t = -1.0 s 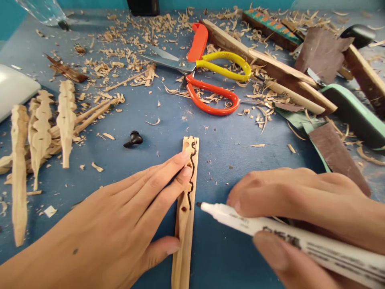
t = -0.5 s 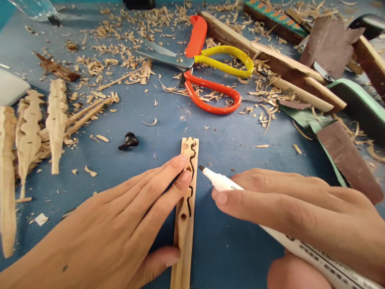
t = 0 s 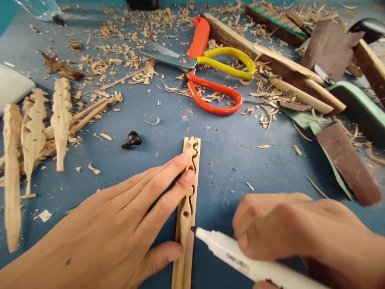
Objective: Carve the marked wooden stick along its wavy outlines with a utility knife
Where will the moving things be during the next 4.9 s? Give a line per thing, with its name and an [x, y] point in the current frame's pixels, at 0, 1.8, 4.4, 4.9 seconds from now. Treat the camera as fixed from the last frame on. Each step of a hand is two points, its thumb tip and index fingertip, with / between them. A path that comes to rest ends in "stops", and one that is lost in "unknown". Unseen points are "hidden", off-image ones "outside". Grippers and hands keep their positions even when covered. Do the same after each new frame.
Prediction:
white marker pen: [265, 271] [251, 248] hidden hidden
left hand: [166, 228]/[195, 185] [172, 230]/[195, 182] [182, 236]/[193, 182] [182, 240]/[193, 179]
right hand: [232, 264]/[256, 271] [246, 259]/[268, 258] unknown

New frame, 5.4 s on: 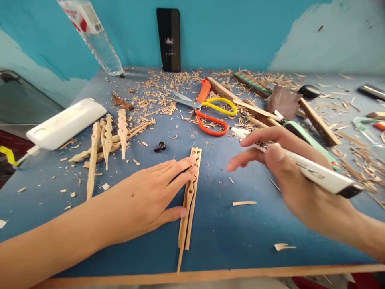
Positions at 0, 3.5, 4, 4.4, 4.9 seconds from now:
white marker pen: [301, 165] [165, 121] [232, 159] [236, 150] [216, 148]
marked wooden stick with carved template: [190, 198] [196, 184] [190, 194] [191, 196] [195, 189]
left hand: [189, 208]/[198, 173] [187, 198]/[200, 180] [198, 212]/[198, 178] [199, 216]/[201, 178] [193, 197]/[203, 180]
right hand: [260, 147]/[241, 145] [168, 143]/[184, 138] [199, 156]/[188, 146] [210, 150]/[198, 139] [194, 148]/[196, 149]

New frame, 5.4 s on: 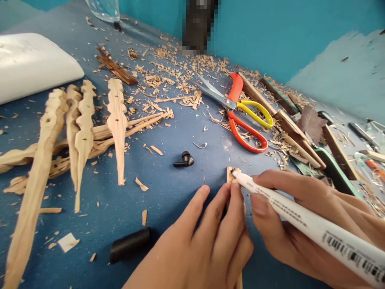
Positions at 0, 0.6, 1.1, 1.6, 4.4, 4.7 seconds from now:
white marker pen: [332, 220] [295, 231] [298, 252] [295, 254] [218, 147] hidden
marked wooden stick with carved template: [232, 176] [232, 177] [232, 177] [232, 177] hidden [229, 225]
left hand: [246, 259]/[251, 216] [249, 269]/[256, 212] [259, 287]/[257, 215] outside/[259, 217] unknown

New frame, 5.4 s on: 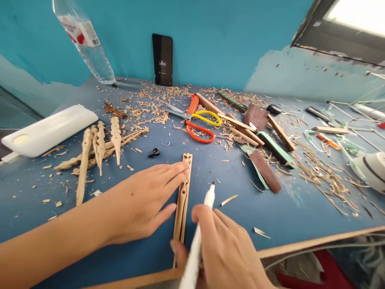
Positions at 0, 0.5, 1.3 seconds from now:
white marker pen: [198, 239] [188, 221] [236, 172]
marked wooden stick with carved template: [183, 199] [186, 197] [215, 164]
left hand: [175, 201]/[190, 176] [159, 180]/[190, 176] [184, 164]/[208, 162]
right hand: [185, 236]/[190, 227] [198, 237]/[184, 219] [239, 175]/[230, 172]

